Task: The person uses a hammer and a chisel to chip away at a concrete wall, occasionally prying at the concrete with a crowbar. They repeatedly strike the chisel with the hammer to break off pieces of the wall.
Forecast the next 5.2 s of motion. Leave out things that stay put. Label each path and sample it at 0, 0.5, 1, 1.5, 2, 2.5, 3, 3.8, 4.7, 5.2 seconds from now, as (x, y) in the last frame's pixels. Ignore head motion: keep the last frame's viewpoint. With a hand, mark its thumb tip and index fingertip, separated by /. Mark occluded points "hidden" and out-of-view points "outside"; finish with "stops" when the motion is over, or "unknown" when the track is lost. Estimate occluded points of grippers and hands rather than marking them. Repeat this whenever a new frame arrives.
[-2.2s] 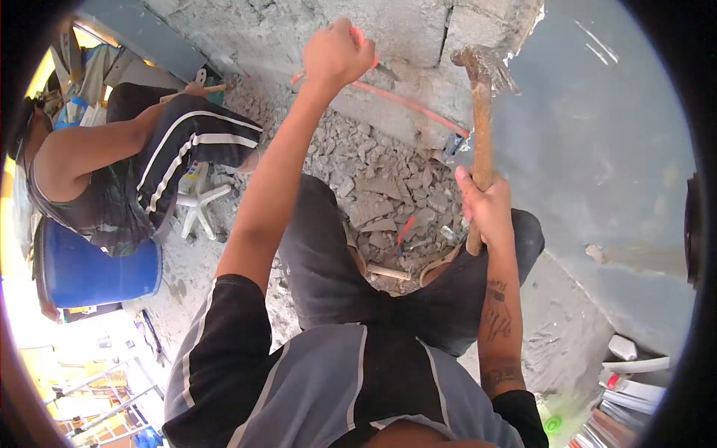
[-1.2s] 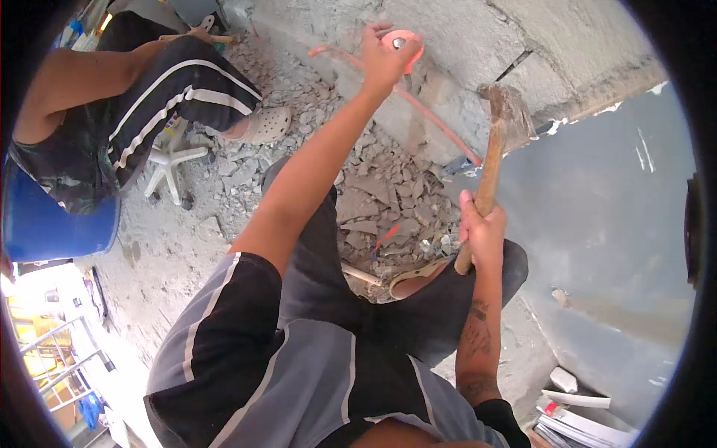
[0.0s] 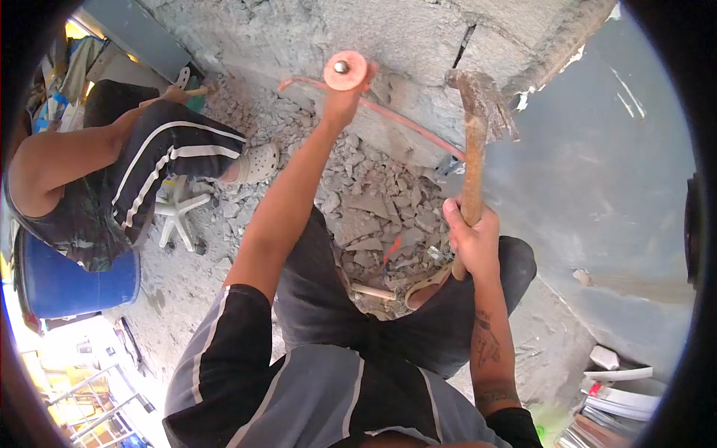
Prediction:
wooden-handled claw hammer: (474, 157) (453, 159) (530, 163) (571, 184) (589, 229) (589, 249) (570, 243) (473, 172) (442, 163) (450, 162)
chisel with orange hand guard: (345, 72) (415, 96) (411, 90) (423, 90) (425, 94) (423, 90) (427, 91) (420, 84) (423, 92) (427, 96)
left hand: (367, 68)/(366, 67) (427, 99)/(421, 87) (422, 95)/(415, 80) (428, 99)/(420, 85) (430, 101)/(423, 88) (429, 98)/(421, 87) (430, 98)/(423, 86) (422, 90)/(416, 80) (428, 101)/(423, 89) (427, 102)/(422, 92)
right hand: (448, 199)/(451, 213) (452, 185)/(440, 193) (517, 209)/(477, 188) (561, 223)/(511, 192) (585, 261)/(528, 208) (588, 291)/(531, 218) (575, 272)/(507, 208) (480, 181)/(454, 207) (461, 185)/(445, 205) (456, 171)/(434, 198)

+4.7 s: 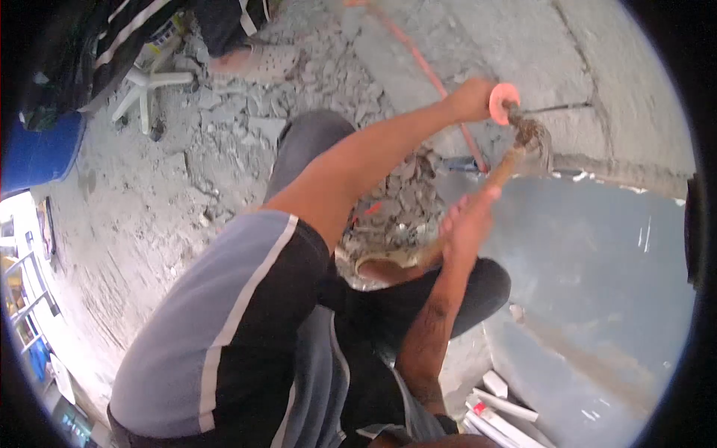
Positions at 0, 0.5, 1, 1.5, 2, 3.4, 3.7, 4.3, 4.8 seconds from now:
wooden-handled claw hammer: (500, 176) (515, 183) (528, 193) (493, 188) (554, 243) (549, 247) (525, 231) (433, 183) (464, 199)
chisel with orange hand guard: (503, 104) (502, 108) (501, 113) (483, 106) outside (422, 54) (436, 136) (448, 107) (448, 119)
left hand: (503, 114)/(504, 101) (499, 113)/(499, 102) (502, 119)/(503, 105) (482, 112)/(483, 100) outside/(445, 1) (433, 61)/(430, 54) (434, 129)/(438, 122) (441, 107)/(443, 99) (443, 118)/(444, 109)
right hand: (510, 206)/(477, 210) (518, 194)/(480, 202) (528, 215)/(489, 213) (495, 202)/(457, 209) (548, 271)/(507, 249) (540, 270)/(504, 249) (501, 232)/(483, 230) (449, 182)/(414, 184) (471, 207)/(432, 195)

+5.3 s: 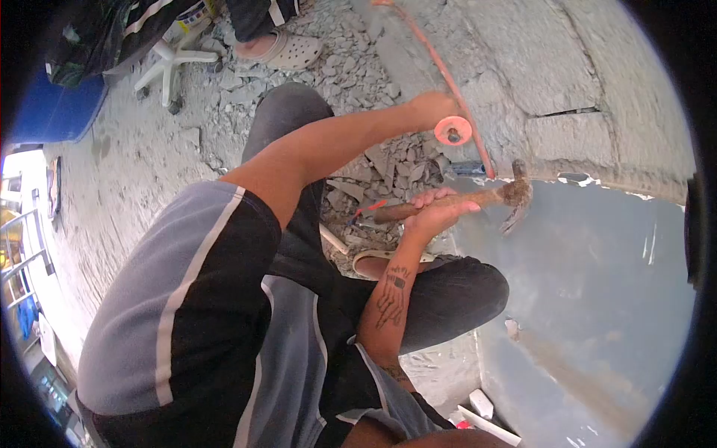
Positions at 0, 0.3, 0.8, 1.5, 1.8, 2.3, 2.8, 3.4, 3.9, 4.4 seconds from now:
wooden-handled claw hammer: (470, 200) (477, 211) (448, 182) (455, 189) (521, 195) (530, 170) (542, 176) (536, 172) (520, 162) (505, 157)
chisel with orange hand guard: (453, 131) (450, 122) (451, 113) (441, 82) (466, 3) (491, 43) (509, 57) (483, 35) (379, 54) (387, 65)
left hand: (447, 124)/(452, 117) (444, 119)/(447, 112) (446, 110)/(448, 102) (437, 98)/(434, 84) (495, 10)/(484, 16) (506, 52)/(501, 52) (519, 69)/(518, 66) (502, 44)/(492, 48) (387, 34)/(388, 37) (396, 49)/(398, 53)
right hand: (481, 207)/(441, 193) (479, 226)/(442, 197) (460, 186)/(423, 184) (467, 184)/(433, 189) (525, 192)/(491, 203) (525, 175)/(504, 185) (533, 182)/(518, 186) (531, 180)/(509, 179) (520, 168)/(497, 170) (505, 163)/(483, 170)

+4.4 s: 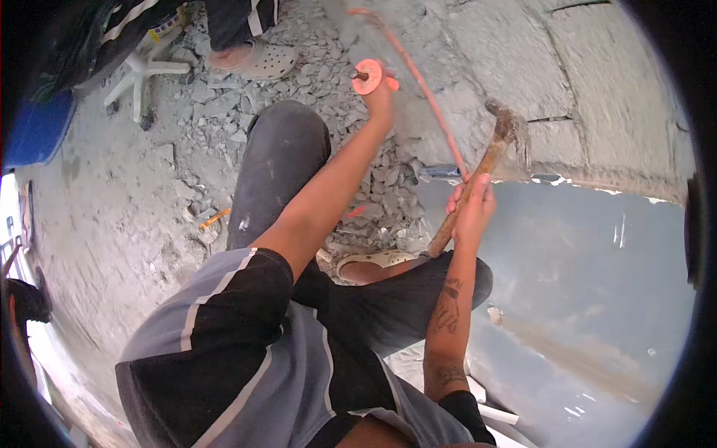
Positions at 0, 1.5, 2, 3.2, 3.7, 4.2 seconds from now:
wooden-handled claw hammer: (486, 166) (404, 154) (373, 180) (412, 156) (361, 195) (318, 252)
chisel with orange hand guard: (370, 77) (404, 97) (404, 95) (406, 93) (409, 93) (412, 92)
left hand: (379, 61)/(380, 65) (417, 94)/(412, 88) (422, 91)/(415, 86) (425, 92)/(419, 85) unknown
right hand: (487, 172)/(466, 178) (406, 174)/(433, 177) (387, 207)/(425, 204) (405, 183)/(434, 184) (386, 215)/(422, 199) (399, 213)/(427, 204)

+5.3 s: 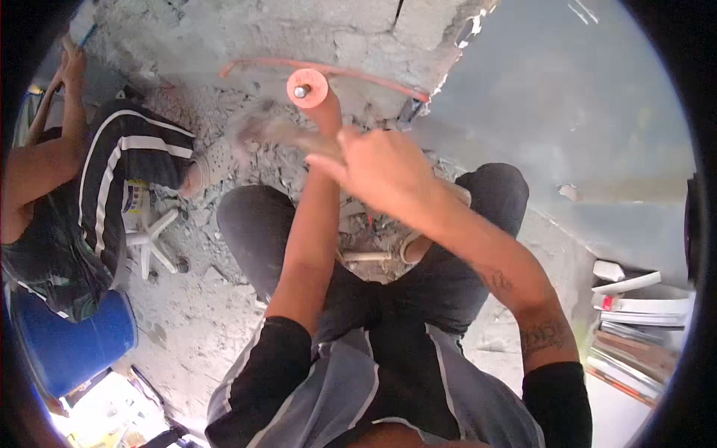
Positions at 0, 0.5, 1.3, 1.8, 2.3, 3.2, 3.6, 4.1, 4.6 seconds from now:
wooden-handled claw hammer: (319, 146) (262, 214) (308, 121) (258, 184) (247, 221) (438, 164) (431, 159) (431, 157) (412, 141)
chisel with orange hand guard: (307, 88) (302, 84) (302, 80) (301, 79) (311, 73) (275, 37) (313, 37) (274, 42) (321, 37)
left hand: (319, 73)/(308, 73) (316, 69)/(305, 69) (314, 68)/(308, 67) (316, 66)/(310, 67) (322, 64)/(310, 61) (294, 28)/(291, 37) (318, 39)/(309, 35) (294, 37)/(290, 41) (335, 40)/(324, 37)
right hand: (316, 169)/(353, 151) (287, 228)/(332, 195) (308, 151)/(343, 132) (283, 189)/(320, 173) (277, 233)/(322, 196) (421, 142)/(421, 141) (417, 148)/(411, 148) (418, 139)/(414, 141) (395, 151)/(397, 153)

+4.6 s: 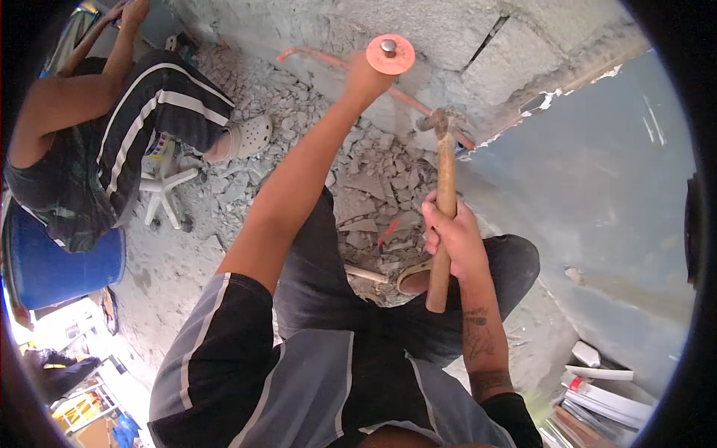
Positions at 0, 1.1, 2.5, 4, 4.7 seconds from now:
wooden-handled claw hammer: (446, 196) (452, 169) (518, 165) (529, 193) (489, 198)
chisel with orange hand guard: (390, 55) (451, 87) (450, 84) (329, 41) (352, 28)
left hand: (403, 63)/(393, 55) (443, 91)/(434, 86) (441, 89)/(434, 87) (352, 40)/(347, 43) (363, 26)/(358, 26)
right hand: (427, 202)/(428, 202) (483, 182)/(446, 186) (511, 158)/(483, 176) (531, 214)/(490, 210) (497, 200)/(466, 209)

